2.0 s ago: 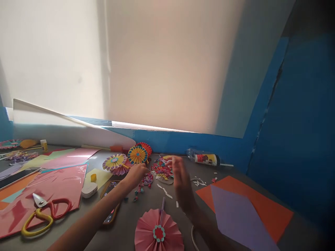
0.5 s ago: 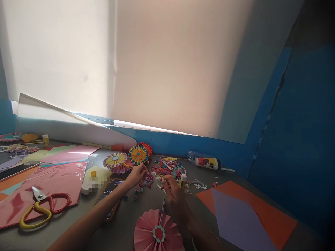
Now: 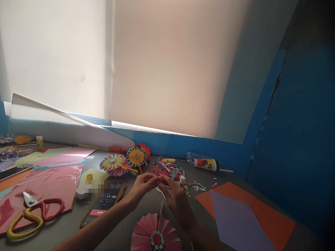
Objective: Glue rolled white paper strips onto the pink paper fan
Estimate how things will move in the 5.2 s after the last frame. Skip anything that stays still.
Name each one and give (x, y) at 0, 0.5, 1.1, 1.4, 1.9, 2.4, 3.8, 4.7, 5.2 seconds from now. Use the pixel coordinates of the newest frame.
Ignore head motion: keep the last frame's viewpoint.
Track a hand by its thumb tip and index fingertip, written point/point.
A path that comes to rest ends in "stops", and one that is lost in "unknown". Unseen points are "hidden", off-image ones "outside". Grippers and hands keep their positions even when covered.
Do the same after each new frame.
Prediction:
small rolled paper piece: (159, 180) (156, 189) (156, 186) (156, 186) (156, 188) (157, 189) (158, 192) stops
left hand: (159, 176)/(159, 179) (154, 190)/(156, 187) (155, 187)/(157, 185) (153, 186)/(157, 185) (155, 191)/(157, 185) (158, 194)/(156, 189) (158, 190)/(158, 191) (158, 192)/(161, 198) (157, 192)/(162, 195)
right hand: (162, 186)/(158, 178) (167, 199)/(152, 182) (162, 196)/(157, 179) (162, 196)/(157, 180) (163, 195)/(156, 182) (162, 189)/(163, 179) (162, 193)/(164, 184) (163, 201)/(161, 184) (163, 199)/(164, 181)

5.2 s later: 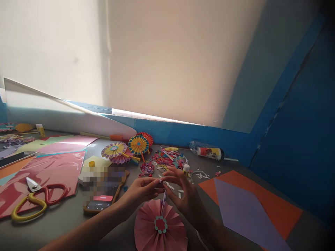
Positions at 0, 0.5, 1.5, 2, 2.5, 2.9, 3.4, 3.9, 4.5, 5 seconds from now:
yellow glue stick: (186, 172) (186, 172) (186, 172) (186, 172) (179, 169) (179, 169) (173, 175) (171, 174) (179, 173) (174, 178)
small rolled paper piece: (161, 182) (160, 182) (160, 180) (159, 183) (161, 186) (161, 187) (162, 187) (162, 188) (162, 187) (163, 191)
left hand: (161, 180)/(165, 183) (160, 177)/(161, 181) (162, 182)/(162, 185) (162, 180)/(159, 187) (163, 185)/(163, 190) (165, 185)/(163, 192) (164, 184)/(165, 191) (165, 187)/(167, 193) (164, 184)/(164, 191) (166, 190)/(166, 196)
right hand: (167, 187)/(168, 169) (171, 180)/(168, 168) (168, 183)/(158, 180) (187, 176)/(176, 165) (192, 174)/(179, 163) (179, 166)/(173, 167) (174, 172)/(169, 176) (172, 173)/(168, 174) (178, 170)/(176, 173) (172, 174)/(169, 180)

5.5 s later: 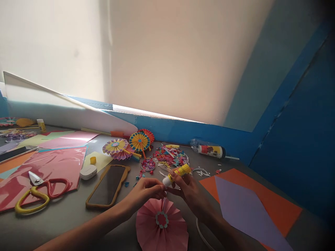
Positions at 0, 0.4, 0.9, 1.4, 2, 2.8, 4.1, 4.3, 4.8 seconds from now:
yellow glue stick: (176, 174) (177, 174) (177, 175) (177, 175) (179, 176) (177, 175) (183, 176) (183, 176) (182, 181)
left hand: (167, 185)/(167, 192) (167, 186)/(168, 193) (166, 185)/(168, 191) (166, 185)/(168, 191) (166, 185)/(169, 191) (167, 186)/(169, 192) (166, 184)/(166, 190) (166, 183)/(166, 190) (161, 175)/(162, 186)
right hand: (173, 172)/(170, 176) (174, 172)/(171, 177) (173, 172)/(170, 176) (175, 171)/(171, 176) (176, 171)/(171, 173) (176, 172)/(170, 174) (174, 179)/(170, 167) (174, 179)/(170, 167) (176, 186)/(169, 174)

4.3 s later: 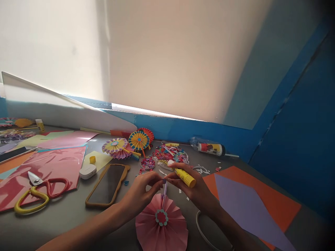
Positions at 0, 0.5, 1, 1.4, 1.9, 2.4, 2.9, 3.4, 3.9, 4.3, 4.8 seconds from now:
yellow glue stick: (182, 174) (181, 179) (179, 183) (188, 168) (178, 172) (179, 174) (179, 173) (180, 173) (182, 171) (181, 175) (184, 164)
small rolled paper piece: (164, 179) (162, 181) (162, 180) (161, 174) (160, 176) (161, 177) (162, 176) (161, 176) (161, 173) (162, 175) (166, 179)
left hand: (165, 181)/(166, 188) (160, 173)/(162, 184) (161, 179)/(162, 182) (162, 174)/(162, 180) (162, 175)/(163, 180) (162, 176)/(164, 180) (163, 176)/(166, 178) (163, 176)/(167, 178) (162, 174)/(165, 179) (163, 176)/(166, 178) (164, 180)/(167, 184)
right hand: (174, 178)/(170, 166) (176, 184)/(168, 172) (177, 189)/(165, 175) (187, 165)/(177, 159) (178, 169)/(170, 166) (179, 170)/(172, 167) (179, 170)/(172, 167) (179, 170)/(172, 167) (182, 168)/(175, 160) (178, 174)/(174, 169) (189, 174)/(176, 157)

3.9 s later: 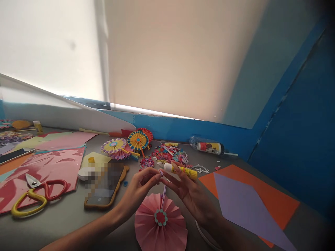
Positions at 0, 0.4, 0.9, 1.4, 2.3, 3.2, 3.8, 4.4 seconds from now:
pink paper fan: (161, 218) (161, 218) (161, 218) (161, 218) (161, 218) (158, 223) (152, 227) (153, 228)
yellow glue stick: (181, 171) (179, 175) (183, 164) (188, 173) stops
small rolled paper piece: (160, 173) (160, 175) (165, 179) (166, 183) (166, 191) hidden hidden hidden
left hand: (161, 175)/(164, 179) (162, 176)/(165, 178) (163, 180)/(166, 184) (164, 186)/(167, 190) (161, 191)/(169, 201) (162, 212)/(159, 205) (163, 221)/(162, 206) (165, 218)/(163, 209)
right hand: (181, 168)/(174, 160) (177, 173)/(172, 168) (188, 173)/(175, 157) (186, 175)/(182, 178) (185, 190)/(169, 195) (178, 202)/(177, 209) (184, 210)/(173, 217) (186, 213)/(170, 214)

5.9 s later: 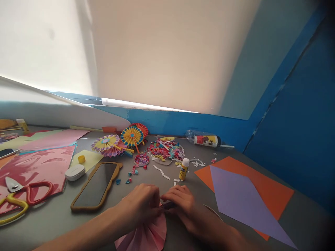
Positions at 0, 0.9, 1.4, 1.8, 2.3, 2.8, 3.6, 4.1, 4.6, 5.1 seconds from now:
pink paper fan: (144, 229) (143, 223) (142, 218) (142, 215) (145, 195) stops
small rolled paper piece: hidden hidden hidden hidden hidden hidden (151, 157) (157, 166) (156, 169) (158, 171)
left hand: (162, 208)/(156, 208) (165, 209)/(161, 210) (160, 214)/(160, 206) (159, 212)/(158, 196) (134, 155)/(130, 165) (140, 158)/(141, 162) (150, 157)/(150, 159) (155, 164)/(157, 167) (156, 168)/(157, 169) (156, 167)/(158, 170)
right hand: (171, 208)/(161, 204) (176, 208)/(163, 211) (171, 212)/(164, 202) (179, 199)/(172, 206) (177, 190)/(169, 188) (175, 191)/(168, 194) (173, 182)/(164, 178) (159, 170)/(153, 166) (160, 174)/(154, 168) (160, 176)/(154, 171)

